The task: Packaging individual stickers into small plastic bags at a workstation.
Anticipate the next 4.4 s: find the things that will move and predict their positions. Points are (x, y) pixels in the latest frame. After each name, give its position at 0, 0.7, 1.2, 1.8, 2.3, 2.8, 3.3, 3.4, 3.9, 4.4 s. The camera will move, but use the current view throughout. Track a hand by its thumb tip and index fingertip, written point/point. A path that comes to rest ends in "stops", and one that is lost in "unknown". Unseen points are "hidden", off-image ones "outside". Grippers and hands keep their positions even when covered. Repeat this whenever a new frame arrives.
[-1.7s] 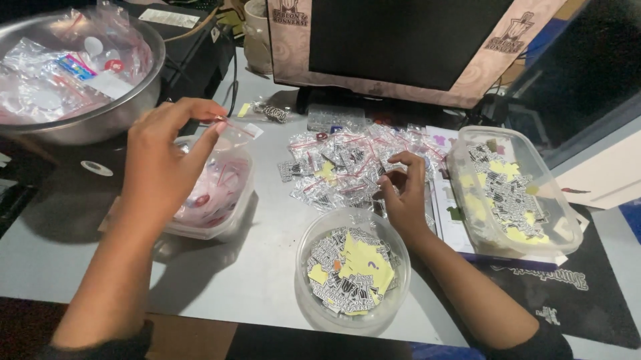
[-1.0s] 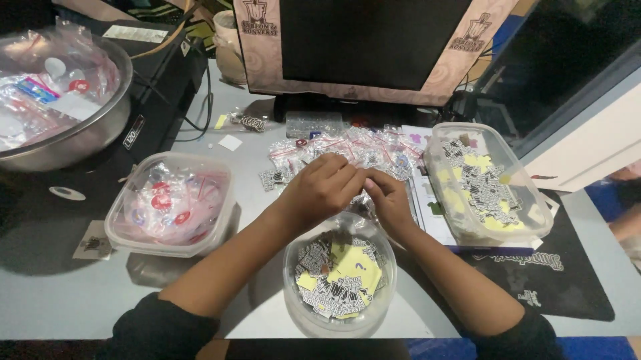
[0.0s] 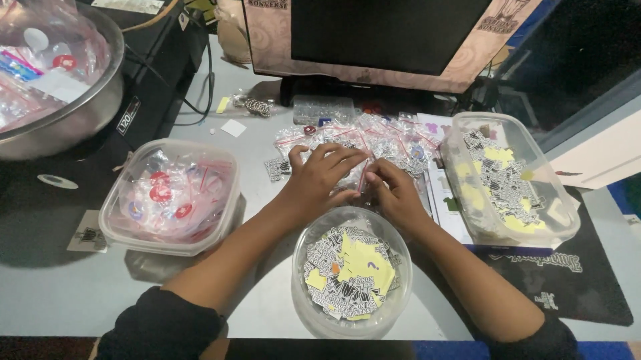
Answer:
small clear zip bag with blue badge: (351, 178) (341, 176) (341, 173) (338, 174) (341, 174) (341, 171) (348, 179) (349, 178) (350, 191) (355, 195)
black-and-white lettered sticker: hidden hidden hidden hidden (366, 185) (359, 166) (356, 176) hidden hidden hidden
left hand: (357, 193)/(362, 155) (350, 188)/(353, 158) (350, 183)/(350, 157) (349, 184)/(350, 159) (351, 187)/(349, 158) (352, 187)/(351, 153) (354, 194)/(359, 162) (352, 194)/(358, 160) (360, 204)/(362, 177) (364, 207)/(367, 179)
right hand: (365, 175)/(363, 182) (358, 183)/(353, 173) (366, 186)/(365, 178) (328, 259)/(320, 244) (366, 184)/(361, 188) (362, 175)/(363, 162) (362, 180)/(361, 166) (360, 179)/(361, 158) (356, 188)/(358, 189) (359, 194)/(366, 192)

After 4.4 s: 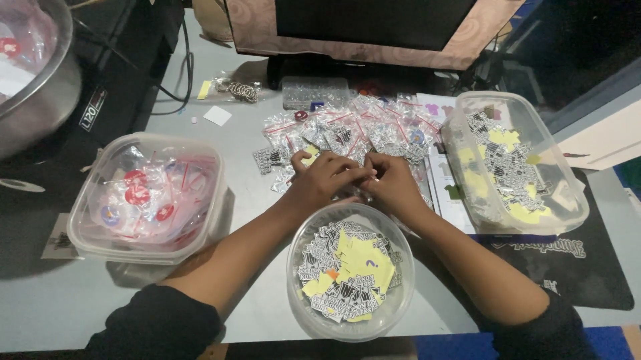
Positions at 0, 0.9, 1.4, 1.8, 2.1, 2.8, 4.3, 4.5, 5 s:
small clear zip bag with blue badge: (353, 185) (348, 180) (332, 159) (334, 162) (336, 165) (336, 167) (345, 172) (347, 173) (351, 174)
black-and-white lettered sticker: hidden hidden hidden hidden hidden (390, 149) (354, 166) (351, 169) hidden
left hand: (362, 198)/(365, 168) (358, 190)/(361, 161) (350, 169)/(339, 140) (353, 172)/(344, 140) (354, 174)/(345, 143) (354, 180)/(347, 146) (354, 183)/(354, 154) (357, 182)/(354, 152) (361, 183)/(356, 152)
right hand: (356, 184)/(364, 181) (350, 184)/(355, 175) (337, 221)/(338, 214) (315, 283)/(310, 253) (316, 278)/(313, 256) (394, 144)/(397, 142) (361, 167)/(357, 157) (358, 168)/(362, 155) (354, 171)/(357, 159)

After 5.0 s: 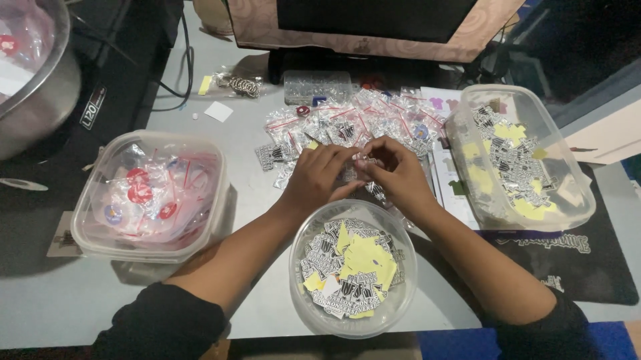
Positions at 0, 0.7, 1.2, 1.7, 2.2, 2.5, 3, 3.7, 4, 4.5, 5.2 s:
black-and-white lettered sticker: hidden hidden hidden hidden hidden hidden hidden hidden hidden (383, 143) (363, 161)
left hand: (364, 179)/(359, 148) (343, 163)/(346, 145) (354, 173)/(356, 148) (349, 167)/(353, 147) (346, 165)/(346, 144) (364, 190)/(359, 147) (359, 184)/(354, 148) (355, 178)/(353, 153) (355, 178)/(352, 152) (355, 178)/(352, 148) (357, 177)/(358, 149)
right hand: (357, 167)/(360, 154) (359, 157)/(361, 153) (356, 168)/(357, 148) (361, 175)/(357, 164) (361, 170)/(357, 163) (356, 164)/(355, 160) (354, 166)/(349, 159) (327, 263)/(314, 245) (324, 256)/(325, 248) (395, 140)/(383, 135) (359, 172)/(360, 163)

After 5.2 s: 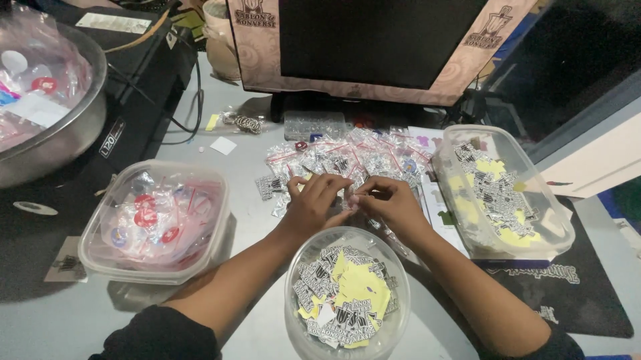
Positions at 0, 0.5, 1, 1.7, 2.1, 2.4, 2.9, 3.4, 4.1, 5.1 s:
small clear zip bag with blue badge: (344, 199) (349, 200) (346, 198) (349, 202) (346, 197) (346, 196) (345, 193) (345, 189) (349, 183) (344, 186)
left hand: (351, 209)/(351, 182) (357, 214)/(355, 185) (337, 191)/(341, 170) (343, 196)/(342, 174) (339, 191)/(334, 167) (339, 196)/(330, 167) (339, 193)/(328, 165) (338, 200)/(331, 166) (334, 192)/(327, 167) (334, 195)/(323, 170)
right hand: (352, 203)/(353, 195) (351, 208)/(350, 187) (353, 201)/(360, 195) (355, 207)/(362, 202) (358, 200)/(355, 195) (358, 201)/(359, 192) (357, 200)/(357, 192) (360, 198)/(359, 185) (361, 193)/(360, 179) (357, 196)/(358, 184)

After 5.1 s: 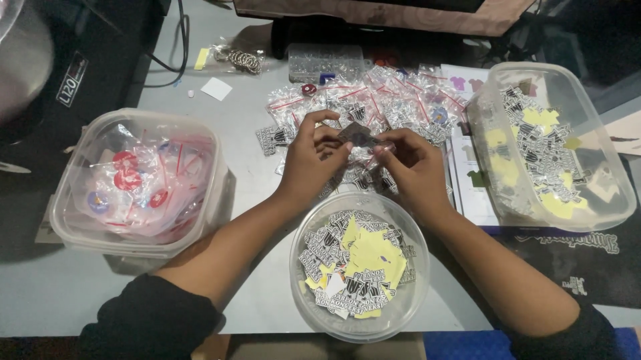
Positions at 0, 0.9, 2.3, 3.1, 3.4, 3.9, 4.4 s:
small clear zip bag with blue badge: (359, 139) (361, 137) (372, 145) (374, 151) (371, 149) (360, 146) (366, 137)
left hand: (346, 149)/(334, 119) (349, 144)/(337, 119) (360, 152)/(355, 142) (359, 159)/(355, 153) (360, 155)/(356, 136) (356, 151)/(349, 130) (356, 147)/(345, 117)
right hand: (374, 152)/(376, 138) (364, 158)/(371, 157) (373, 156)/(373, 138) (371, 161)/(372, 147) (365, 163)/(369, 134) (370, 157)/(373, 143) (384, 138)/(383, 126)

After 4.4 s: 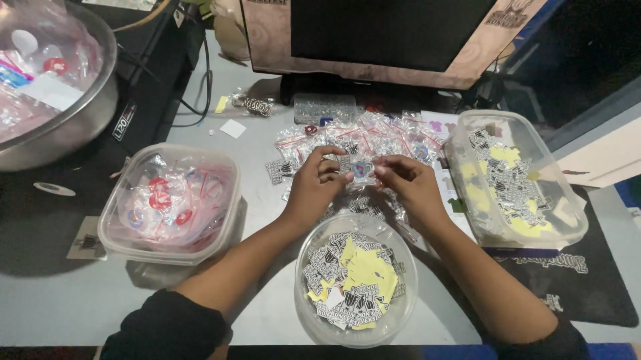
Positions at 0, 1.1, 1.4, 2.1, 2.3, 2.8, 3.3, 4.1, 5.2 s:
small clear zip bag with red seal: hidden hidden hidden hidden hidden hidden (370, 203) (359, 175) (353, 180)
left hand: (352, 177)/(343, 153) (429, 282)/(453, 279) unknown
right hand: (374, 170)/(374, 161) (387, 158)/(398, 138) (392, 163)/(403, 146) (388, 169)/(397, 149) (388, 170)/(396, 150) (384, 170)/(395, 150) (394, 182)/(392, 161) (372, 182)/(375, 171) (362, 187)/(362, 183)

